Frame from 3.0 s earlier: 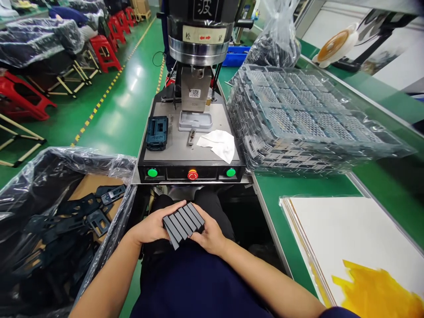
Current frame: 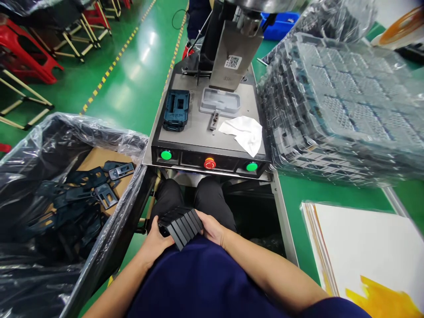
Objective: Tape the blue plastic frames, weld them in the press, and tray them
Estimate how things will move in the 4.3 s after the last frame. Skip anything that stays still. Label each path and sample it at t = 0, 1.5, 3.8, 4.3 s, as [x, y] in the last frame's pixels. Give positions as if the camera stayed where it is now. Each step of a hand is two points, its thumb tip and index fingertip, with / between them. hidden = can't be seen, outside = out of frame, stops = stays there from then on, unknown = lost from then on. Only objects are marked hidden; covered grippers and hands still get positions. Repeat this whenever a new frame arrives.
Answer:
left hand: [176, 235]/[156, 214] [170, 233]/[168, 191] [169, 234]/[176, 218] [170, 228]/[177, 227]
right hand: [191, 208]/[190, 218] [203, 238]/[198, 199] [197, 238]/[192, 205] [197, 246]/[187, 201]

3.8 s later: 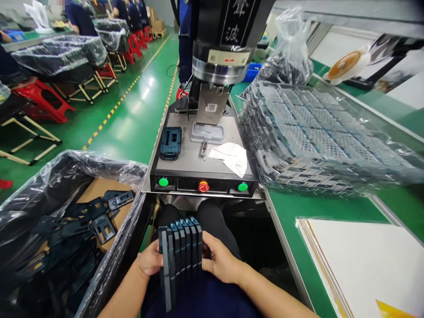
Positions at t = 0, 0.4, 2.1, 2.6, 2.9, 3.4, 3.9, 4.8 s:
stack of blue plastic frames: [180, 256] [179, 254] [197, 260] [205, 242] [195, 230] [160, 225] [164, 248] [165, 263]
left hand: [167, 264]/[174, 245] [168, 256]/[175, 255] [199, 256]/[204, 246] [182, 266]/[189, 225] [156, 238]/[169, 213] [162, 229]/[162, 209] [159, 250]/[173, 237] [162, 244]/[171, 235]
right hand: [195, 266]/[189, 230] [195, 274]/[184, 226] [204, 258]/[191, 243] unknown

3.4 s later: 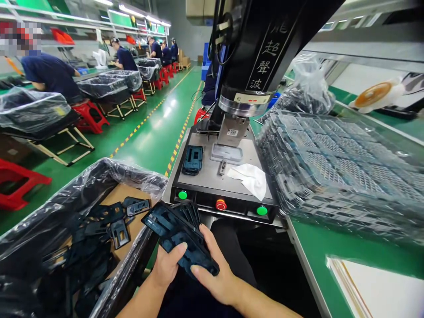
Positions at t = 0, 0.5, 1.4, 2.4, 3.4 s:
stack of blue plastic frames: [180, 237] [181, 261] [181, 277] [194, 268] [196, 142]
left hand: [184, 241]/[183, 221] [179, 261]/[191, 252] [180, 258]/[188, 250] [186, 250]/[192, 238] [188, 114]/[204, 127]
right hand: [196, 272]/[201, 227] [223, 220]/[207, 205] [202, 252]/[196, 229] [204, 249]/[206, 219] [203, 126]/[201, 127]

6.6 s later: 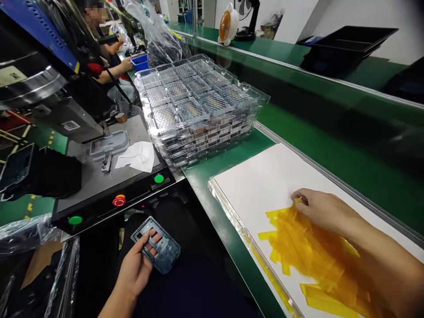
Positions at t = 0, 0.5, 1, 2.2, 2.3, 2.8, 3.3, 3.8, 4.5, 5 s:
blue plastic frame: [156, 245] [162, 236] [113, 261] [104, 239] [102, 239] [93, 234] [96, 232] [90, 227] [101, 143] [106, 143]
yellow tape strip: hidden [198, 216] [115, 245] [99, 233] [91, 238] [86, 240] [92, 238] [89, 232] [101, 147] [107, 147]
left hand: [151, 235]/[156, 229] [147, 215]/[164, 216] [103, 237]/[126, 234] [97, 227]/[119, 221] [96, 227]/[118, 221] [96, 226]/[117, 219] [97, 226]/[114, 221] [79, 230]/[106, 216] [76, 248]/[80, 246] [76, 246]/[78, 244]
right hand: [297, 202]/[293, 198] [218, 212]/[222, 209] [134, 234]/[146, 228] [125, 237]/[114, 241] [118, 246]/[103, 253] [104, 260]/[98, 266] [109, 255]/[100, 259] [117, 238]/[108, 210] [112, 148]/[109, 137] [109, 146]/[112, 139]

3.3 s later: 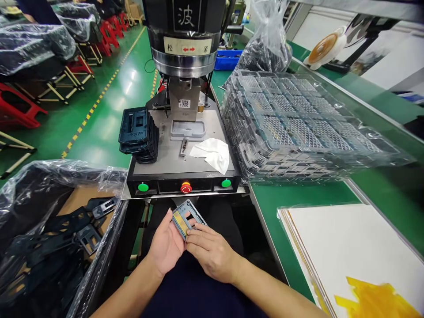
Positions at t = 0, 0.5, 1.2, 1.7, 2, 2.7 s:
blue plastic frame: [189, 222] [183, 213] [186, 127] [187, 127] [183, 127] [186, 124]
yellow tape strip: [182, 224] [178, 217] [185, 130] [187, 131] [182, 130] [184, 128]
left hand: [174, 209]/[189, 211] [161, 207]/[180, 202] [126, 210]/[125, 208] [126, 209]/[124, 206] stops
right hand: [194, 250]/[184, 249] [195, 232]/[191, 201] [193, 135]/[191, 122] [189, 131]/[190, 125] [187, 130]/[188, 125] [187, 144]/[186, 138]

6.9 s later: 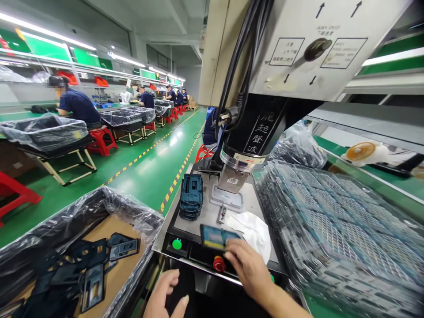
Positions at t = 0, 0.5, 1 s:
blue plastic frame: [221, 238] outside [218, 317]
yellow tape strip: [217, 246] [218, 314] [216, 312]
left hand: [188, 295]/[179, 268] [211, 305]/[209, 306] [212, 298]/[205, 286]
right hand: [227, 252]/[224, 252] outside/[223, 311] [228, 309]/[222, 306]

